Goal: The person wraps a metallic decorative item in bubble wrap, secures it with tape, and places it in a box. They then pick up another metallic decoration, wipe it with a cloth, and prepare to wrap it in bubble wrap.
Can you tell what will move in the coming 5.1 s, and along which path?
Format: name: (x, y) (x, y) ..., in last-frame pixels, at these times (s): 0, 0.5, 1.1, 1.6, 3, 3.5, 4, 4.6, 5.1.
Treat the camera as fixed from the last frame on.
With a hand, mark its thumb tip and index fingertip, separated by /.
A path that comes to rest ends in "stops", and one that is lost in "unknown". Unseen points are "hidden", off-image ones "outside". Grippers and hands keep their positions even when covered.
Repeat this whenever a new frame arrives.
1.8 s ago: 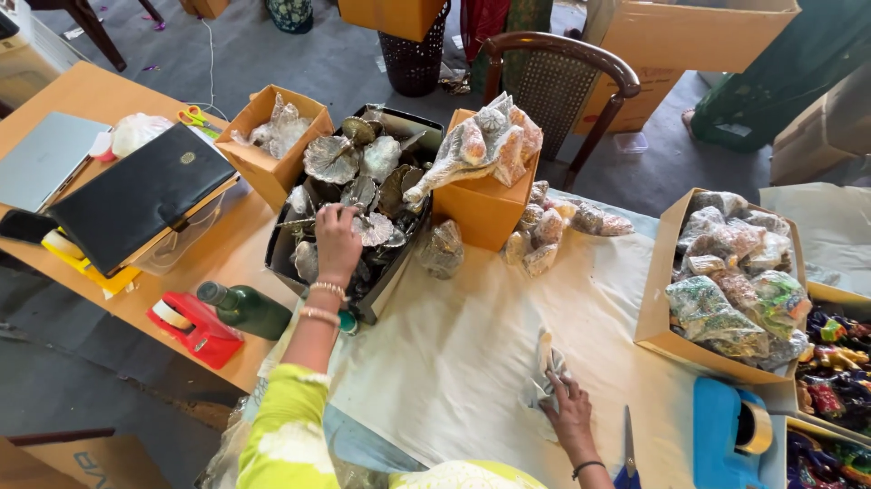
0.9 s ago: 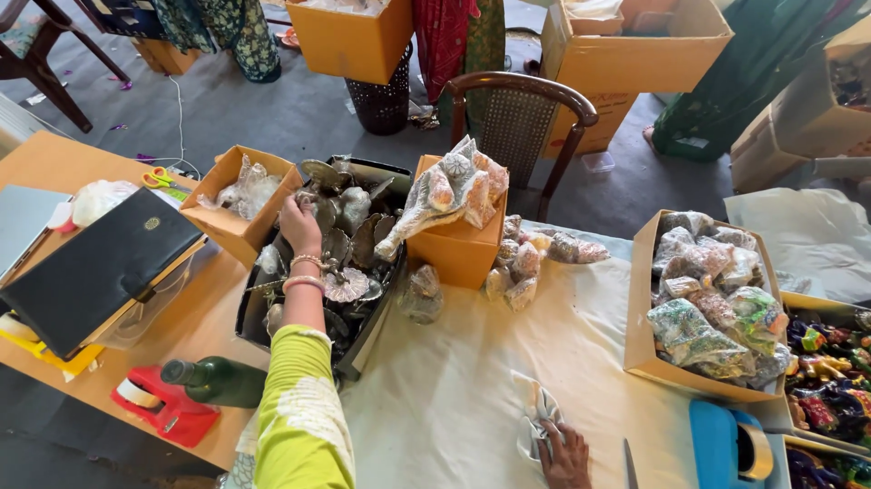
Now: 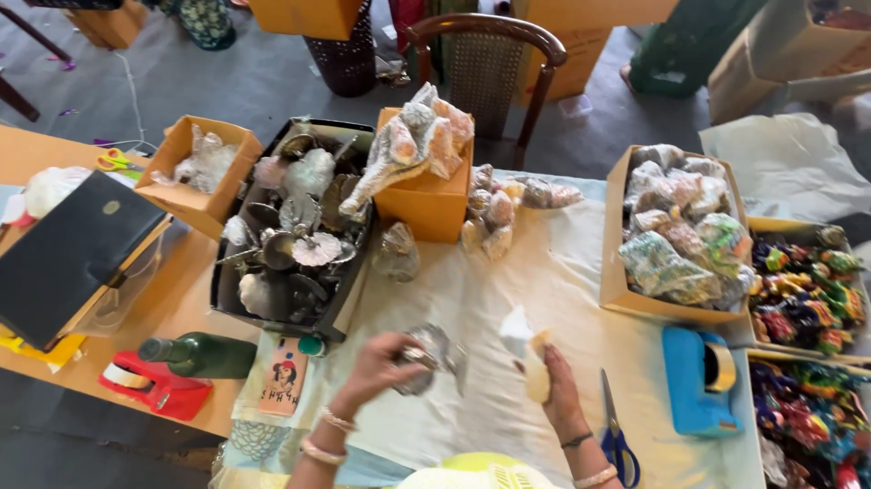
metal peacock ornament: (427, 360) (537, 380) (521, 404) (523, 406) (531, 370) (548, 363) (540, 339) (545, 334) (531, 338)
white wiping cloth: (528, 353) (561, 381) (523, 363) (519, 355) (577, 405) (582, 371) (579, 383) (567, 383) (573, 408)
left hand: (422, 369)/(419, 348) (518, 362)/(482, 327) (515, 359)/(528, 363) (514, 364)/(528, 358) (499, 330)/(527, 337) (548, 405)/(547, 376) (535, 377)/(530, 339) (538, 362)/(524, 329) (526, 366)/(531, 347)
right hand: (551, 352)/(537, 341) (583, 371)/(568, 377) (542, 353)/(534, 353) (547, 374)/(540, 351) (575, 362)/(564, 353) (575, 349)/(579, 349) (606, 339)/(586, 337) (534, 396)/(542, 375) (608, 403)/(611, 415)

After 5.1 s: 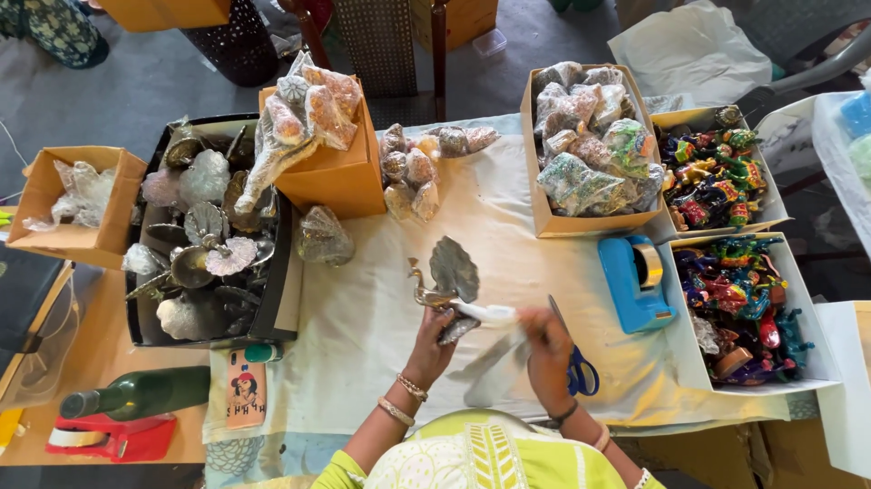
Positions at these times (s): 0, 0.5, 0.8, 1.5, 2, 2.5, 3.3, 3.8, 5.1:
metal peacock ornament: (449, 285) (465, 298) (482, 316) (462, 283) (445, 280) (448, 264) (444, 264) (456, 226) (456, 226)
white wiping cloth: (493, 340) (472, 353) (470, 352) (490, 310) (564, 311) (583, 285) stops
left hand: (449, 312)/(453, 294) (466, 326)/(444, 284) (442, 316)/(465, 292) (444, 299)/(469, 287) (435, 296)/(435, 281) (430, 263)/(438, 252) (428, 266)/(424, 250) (416, 349)/(421, 343) outside
right hand: (527, 326)/(530, 336) (478, 320)/(473, 310) (490, 323)/(482, 313) (481, 351)/(471, 333) (580, 323)/(572, 308) (533, 324)/(536, 305) (506, 324)/(510, 311) (517, 305)/(520, 294) (498, 311)/(501, 301)

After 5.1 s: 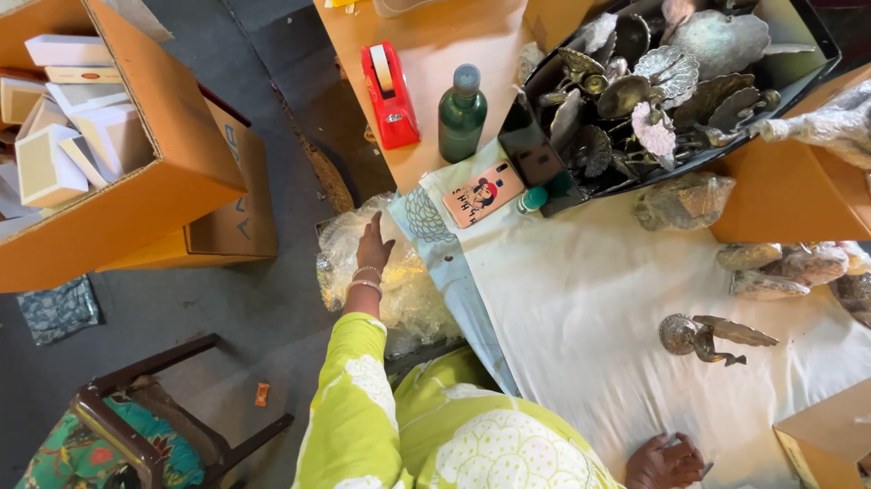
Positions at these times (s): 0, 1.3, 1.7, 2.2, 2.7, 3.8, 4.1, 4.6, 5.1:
clear bubble wrap sheet: (397, 292) (403, 297) (416, 310) (429, 328) (432, 333) (449, 345) (469, 355) (587, 330) (571, 335)
bundle of bubble wrap pieces: (370, 265) (370, 265) (370, 265) (370, 265) (370, 265) (370, 265) (383, 276) (387, 289) (388, 280)
left hand: (394, 242)/(380, 211) (421, 304)/(422, 287) (437, 314)/(433, 288) (428, 342)/(429, 311) (427, 292)/(428, 296) (420, 316)/(417, 293) (384, 271)/(378, 256) (399, 289)/(404, 269) (424, 286)/(422, 262)
right hand: (662, 437)/(677, 440) (446, 327)/(441, 318) (470, 345)/(463, 341) (492, 356)/(479, 346) (495, 365)/(485, 364) (529, 377)/(525, 379) (569, 386)/(573, 389) (677, 406)/(684, 404) (631, 411)/(627, 404)

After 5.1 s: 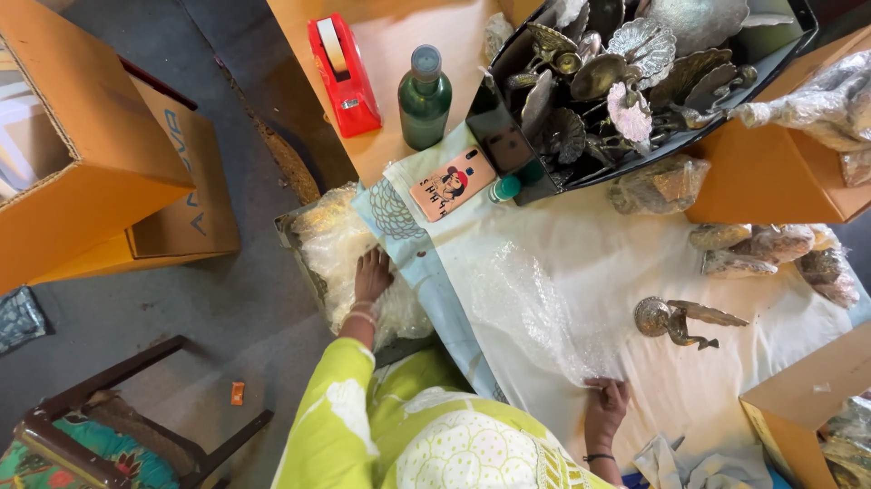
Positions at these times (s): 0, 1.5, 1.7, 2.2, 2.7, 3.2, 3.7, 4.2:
bundle of bubble wrap pieces: (351, 265) (350, 277) (352, 277) (350, 267) (342, 266) (336, 245) (344, 257) (336, 255)
left hand: (389, 271)/(385, 246) (381, 290)/(386, 273) (407, 332)/(403, 307) (363, 292)/(365, 284) (400, 285)/(400, 265) (402, 266)/(403, 251) (394, 268)/(369, 241) (380, 267)/(360, 237)

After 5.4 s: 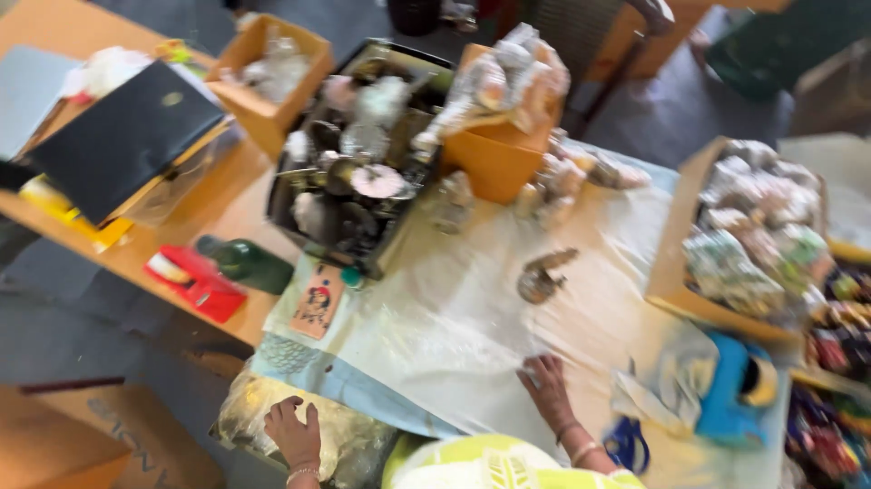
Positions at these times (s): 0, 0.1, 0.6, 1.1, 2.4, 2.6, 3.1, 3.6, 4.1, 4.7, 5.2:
clear bubble wrap sheet: (449, 333) (453, 332) (555, 353) (565, 363) (652, 434) (659, 415) (852, 435) (717, 391) (661, 389) (687, 375) (675, 368)
bundle of bubble wrap pieces: (297, 428) (294, 439) (313, 385) stops
left hand: (311, 406)/(297, 399) (335, 414)/(321, 405) (404, 308)/(402, 305) (374, 279)/(353, 270) (676, 409)/(690, 397) (710, 375)/(716, 368) (775, 306)/(813, 311) (622, 349)/(627, 340) (596, 373)/(613, 365) (609, 372)/(630, 337) (613, 382)/(627, 345)
right hand: (521, 375)/(525, 365) (523, 373)/(526, 367) (625, 399)/(622, 400) (618, 413)/(629, 410) (714, 426)/(711, 414) (721, 462)/(737, 425) outside (651, 453)/(652, 447) (683, 464)/(689, 451) (772, 379)/(788, 378) (710, 474)/(726, 473)

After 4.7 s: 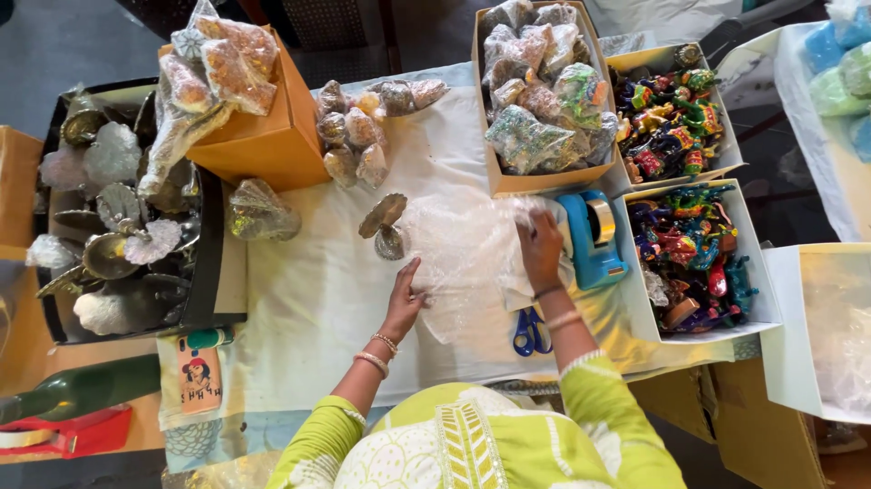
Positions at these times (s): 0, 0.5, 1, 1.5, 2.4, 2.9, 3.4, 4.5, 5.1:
clear bubble wrap sheet: (470, 258) (472, 253) (470, 246) stops
blue-handled scissors: (529, 327) (529, 327) (528, 327) (511, 365) (481, 354) stops
left hand: (424, 296)/(420, 257) (438, 298)/(428, 263) (441, 302)/(437, 274) (443, 308)/(435, 260) (446, 307)/(435, 255) (447, 308)/(439, 256) (446, 308)/(437, 255) stops
right hand: (517, 219)/(526, 211) (532, 317)/(541, 308) (520, 340)/(533, 311) (511, 392)/(509, 361) (477, 371)/(472, 358) (476, 364)/(472, 358) stops

